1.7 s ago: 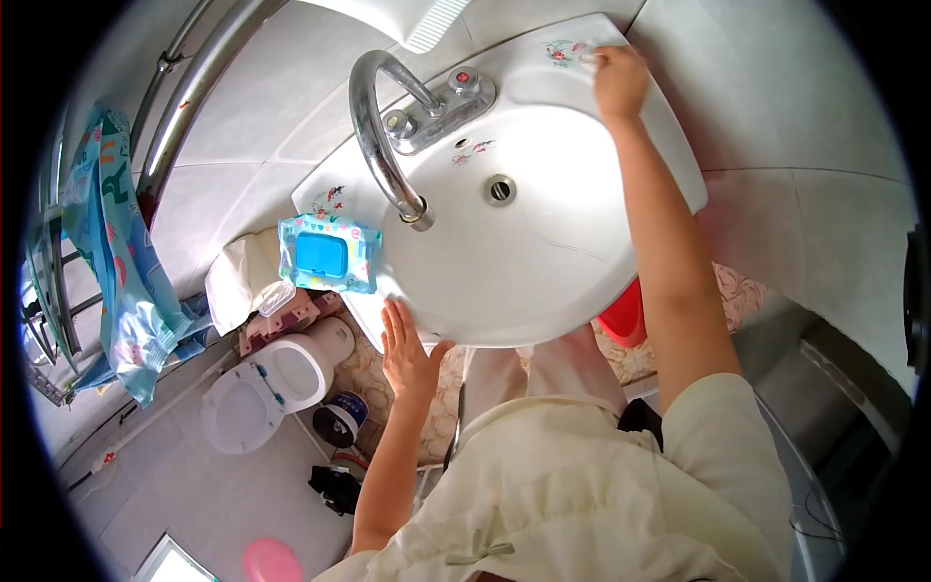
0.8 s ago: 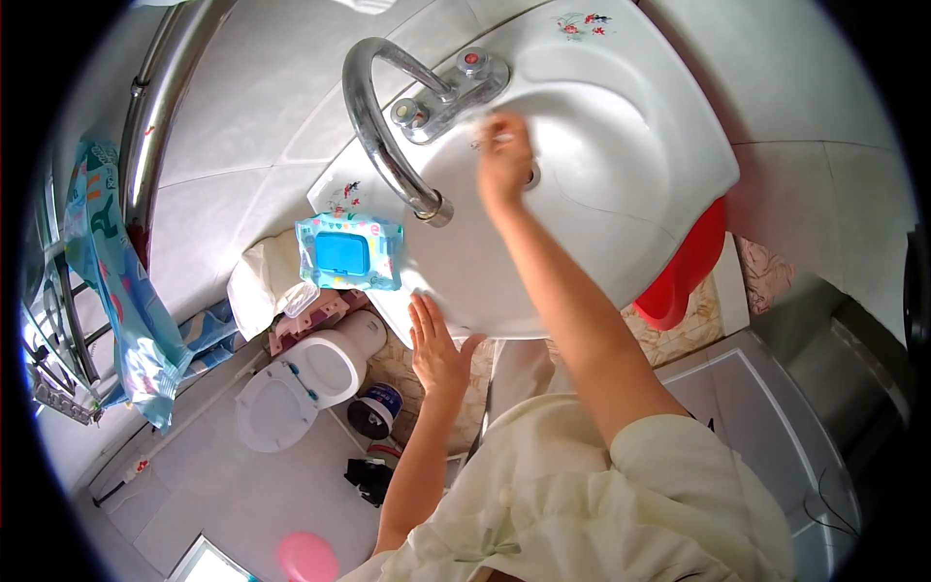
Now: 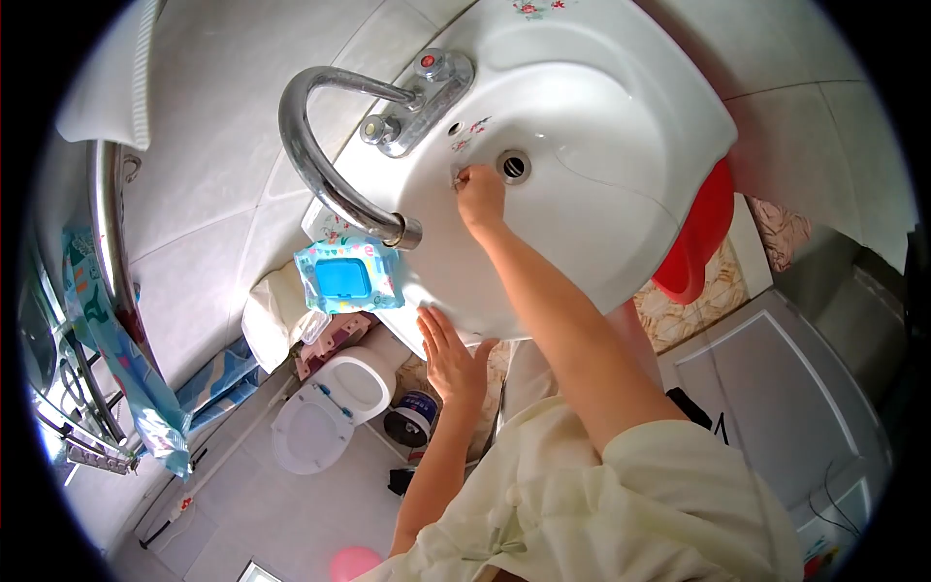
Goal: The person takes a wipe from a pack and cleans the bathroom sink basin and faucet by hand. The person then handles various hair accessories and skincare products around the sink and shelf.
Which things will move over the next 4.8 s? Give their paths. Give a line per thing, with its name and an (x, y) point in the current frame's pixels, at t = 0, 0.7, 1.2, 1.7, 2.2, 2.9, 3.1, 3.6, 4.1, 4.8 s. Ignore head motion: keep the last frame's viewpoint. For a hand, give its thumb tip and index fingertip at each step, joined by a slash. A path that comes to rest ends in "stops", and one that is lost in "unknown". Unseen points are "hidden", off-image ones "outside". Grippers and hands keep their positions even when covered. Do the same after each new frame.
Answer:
crumpled white wipe: (458, 176) (470, 150) (495, 136) (462, 172) (455, 186) (426, 163) (403, 246) (474, 264) (485, 206) (476, 191)
right hand: (467, 169)/(469, 170) (475, 151)/(476, 154) (505, 133)/(504, 141) (465, 181)/(463, 178) (460, 198)/(456, 201) (428, 173)/(423, 167) (410, 244)/(406, 242) (466, 254)/(464, 255) (492, 202)/(491, 203) (486, 197)/(483, 200)

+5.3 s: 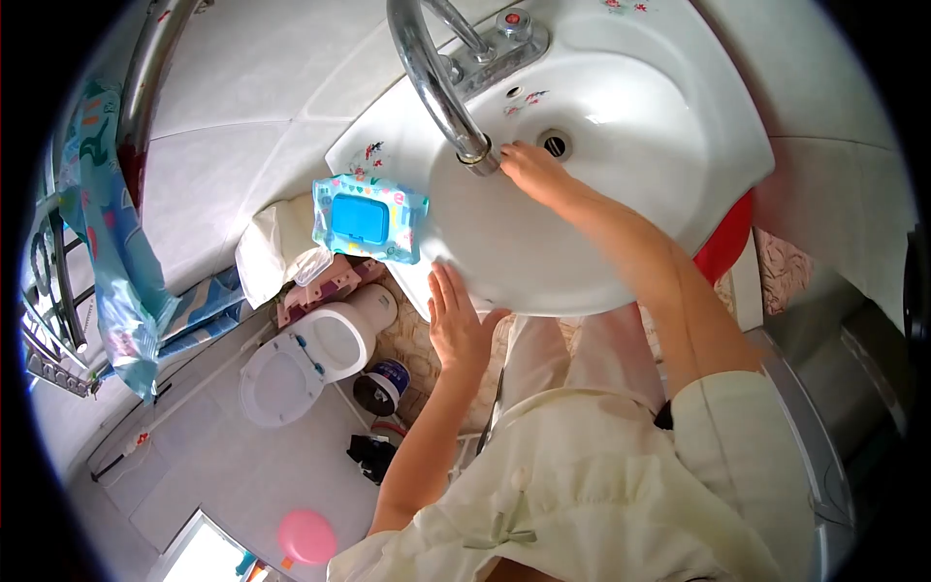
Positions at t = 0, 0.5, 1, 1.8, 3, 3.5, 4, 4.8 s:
crumpled white wipe: (502, 154) (516, 139) (572, 227) (628, 162) (616, 206) (609, 249) (521, 202) (563, 248)
right hand: (508, 168)/(503, 166) (524, 147)/(519, 147) (585, 230)/(577, 231) (643, 165)/(636, 165) (624, 199)/(610, 209) (619, 255)/(603, 248) (534, 197)/(521, 195) (563, 256)/(560, 241)

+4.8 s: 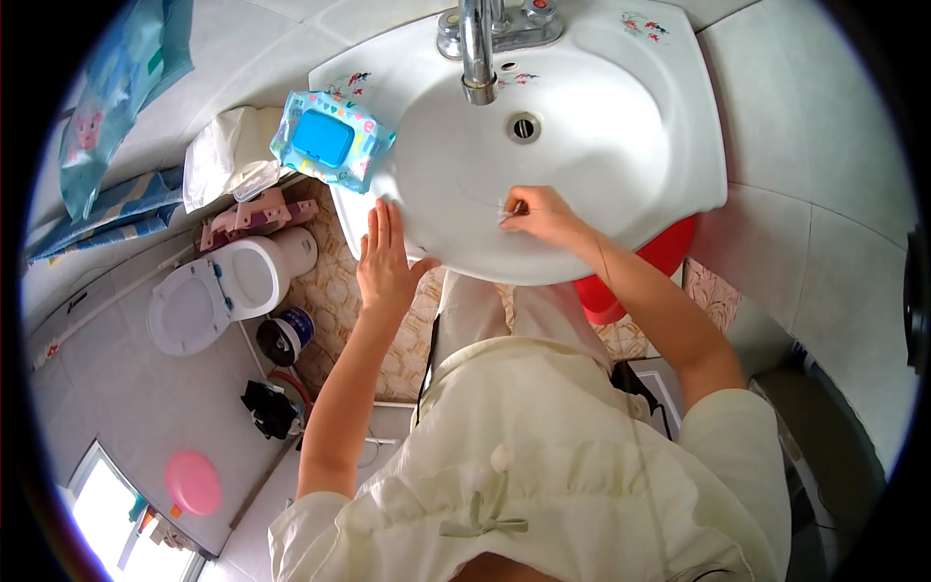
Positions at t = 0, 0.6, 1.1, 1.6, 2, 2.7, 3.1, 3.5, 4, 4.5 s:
crumpled white wipe: (508, 217) (464, 116) (534, 153) (518, 212) (446, 220) (540, 243) (576, 184) (587, 221) (592, 239) (652, 194)
right hand: (506, 224)/(506, 210) (471, 132)/(473, 133) (538, 163)/(534, 162) (510, 200)/(506, 200) (447, 218)/(438, 214) (549, 236)/(540, 241) (588, 187)/(573, 182) (597, 217)/(587, 217) (593, 244)/(595, 242) (648, 200)/(643, 195)

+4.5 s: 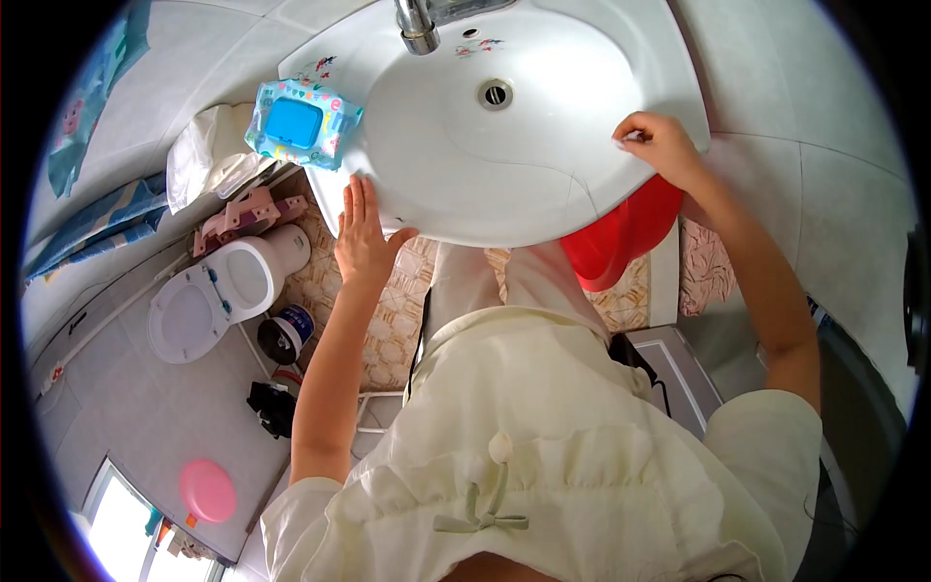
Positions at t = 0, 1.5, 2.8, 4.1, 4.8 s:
crumpled white wipe: (628, 141) (254, 380) hidden hidden hidden
wet wipes pack with blue lid: (303, 124) (303, 124) (303, 124) (302, 122) (239, 220)
left hand: (410, 231)/(364, 178) (258, 395)/(243, 374) (320, 338)/(326, 332) (289, 133)/(289, 150) (246, 249)/(261, 183)
right hand: (625, 147)/(620, 142) (253, 371)/(249, 366) (339, 319)/(342, 311) (619, 218)/(605, 234) (258, 308)/(208, 230)

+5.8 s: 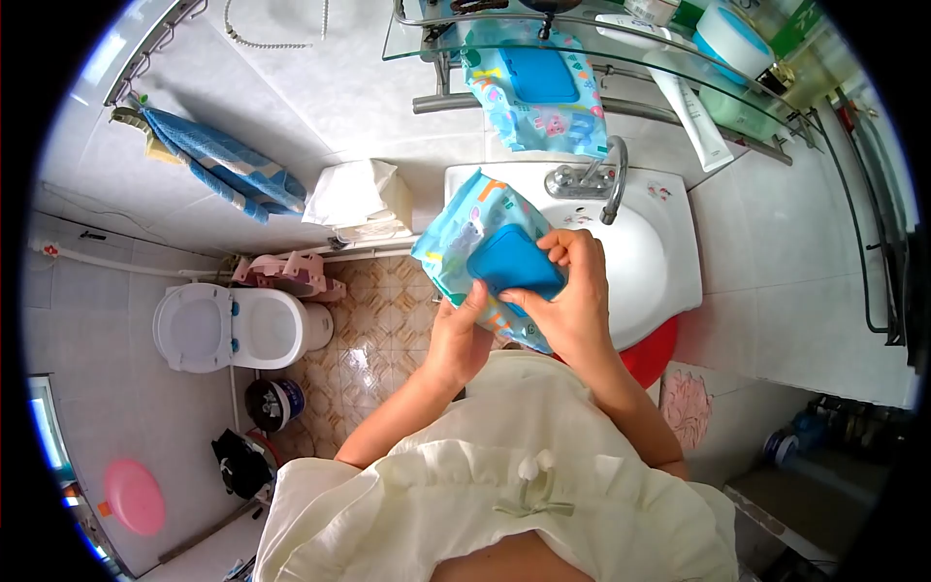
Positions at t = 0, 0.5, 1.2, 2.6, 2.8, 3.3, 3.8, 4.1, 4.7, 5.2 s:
wet wipes pack with blue lid: (498, 262) (495, 270) (506, 263) (511, 300) (497, 293) (480, 272) (482, 281) (481, 282) (479, 295) (463, 278)
fresh white wipe: hidden hidden hidden (517, 272) (507, 266) (518, 272) (515, 285) (620, 272) (545, 350) (565, 338)
left hand: (473, 278)/(487, 256) (469, 276)/(484, 258) (481, 290)/(487, 269) (505, 293)/(502, 269) (492, 280)/(490, 259) (496, 285)/(465, 261) (490, 286)/(475, 266) (467, 272)/(470, 254) (462, 282)/(469, 276) (455, 274)/(452, 268)
right hand: (513, 294)/(545, 240) (510, 298)/(547, 265) (514, 305)/(535, 263) (535, 268)/(539, 259) (535, 285)/(544, 273) (514, 288)/(527, 284) (520, 295)/(536, 285) (679, 268)/(636, 230) (498, 303)/(496, 304) (546, 298)/(546, 303)

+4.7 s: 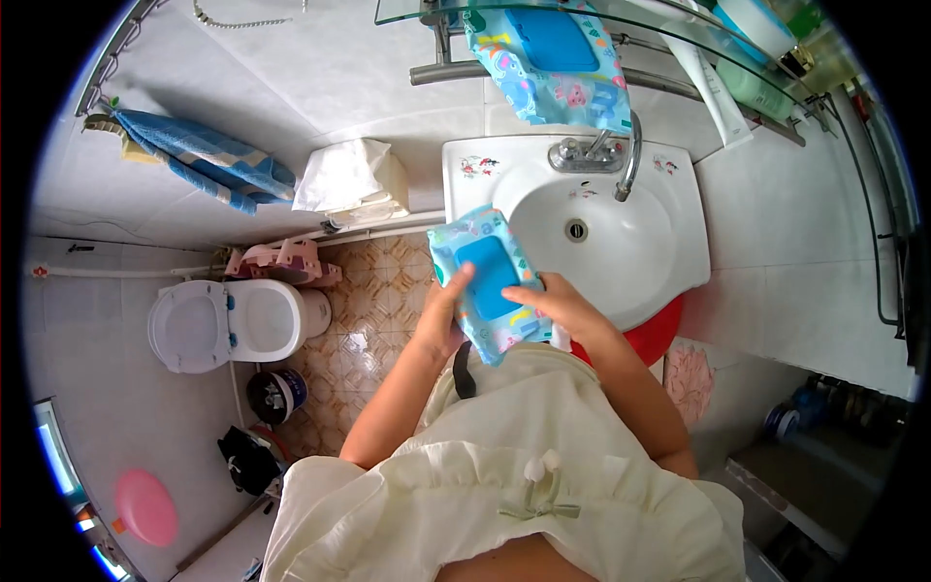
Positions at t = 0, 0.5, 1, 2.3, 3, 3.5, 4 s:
wet wipes pack with blue lid: (489, 281) (467, 260) (484, 275) stops
fresh white wipe: (560, 336) (578, 321) (648, 295) (635, 367) hidden hidden hidden
black hair ties: outside outside outside outside (628, 462) outside outside
left hand: (470, 268)/(476, 259) (459, 256)/(454, 250) (432, 279)/(422, 277) outside (627, 468)/(631, 464) outside outside
right hand: (510, 289)/(506, 289) (557, 279)/(557, 284) (635, 250)/(628, 239) (632, 300)/(616, 291) (603, 495)/(620, 473) outside outside

